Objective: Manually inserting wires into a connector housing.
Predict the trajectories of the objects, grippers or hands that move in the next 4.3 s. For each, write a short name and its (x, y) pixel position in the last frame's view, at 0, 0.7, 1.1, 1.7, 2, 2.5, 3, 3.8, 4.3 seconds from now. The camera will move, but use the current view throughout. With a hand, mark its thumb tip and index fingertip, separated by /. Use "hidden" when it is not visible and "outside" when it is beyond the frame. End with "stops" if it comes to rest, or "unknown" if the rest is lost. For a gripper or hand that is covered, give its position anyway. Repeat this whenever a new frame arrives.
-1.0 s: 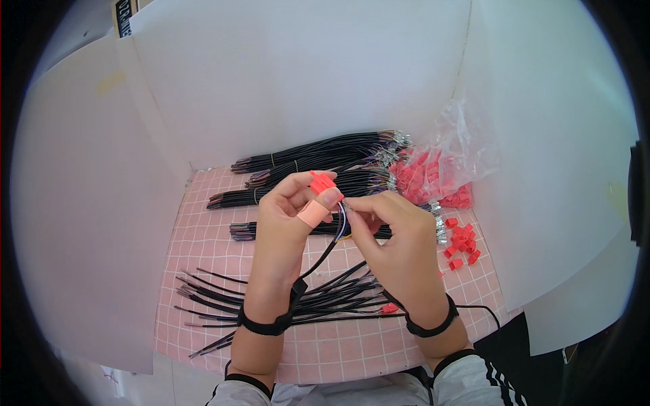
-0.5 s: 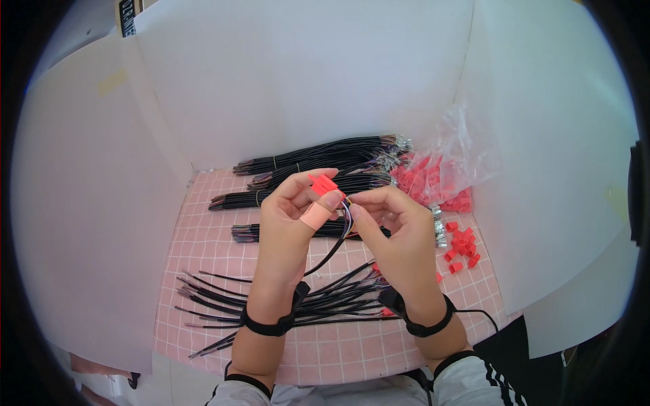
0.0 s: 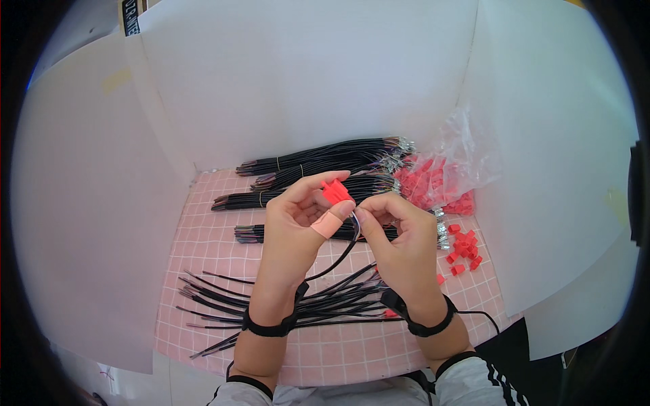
black cable with red connector housing: (355, 222) (341, 210) (351, 215) (353, 213) (356, 214) (345, 209) (351, 211) (351, 213) (362, 246)
left hand: (349, 204)/(342, 171) (327, 182)/(326, 163) (339, 189)/(337, 171) (342, 191)/(339, 174) (352, 194)/(343, 174) (327, 182)/(325, 165) (337, 188)/(332, 170) (341, 191)/(332, 167) (358, 252)/(375, 188)
right hand: (361, 212)/(364, 212) (357, 215)/(352, 196) (358, 214)/(356, 199) (359, 214)/(361, 204) (361, 209)/(372, 197) (352, 203)/(353, 185) (353, 207)/(356, 196) (353, 206)/(351, 202) (450, 181)/(448, 154)

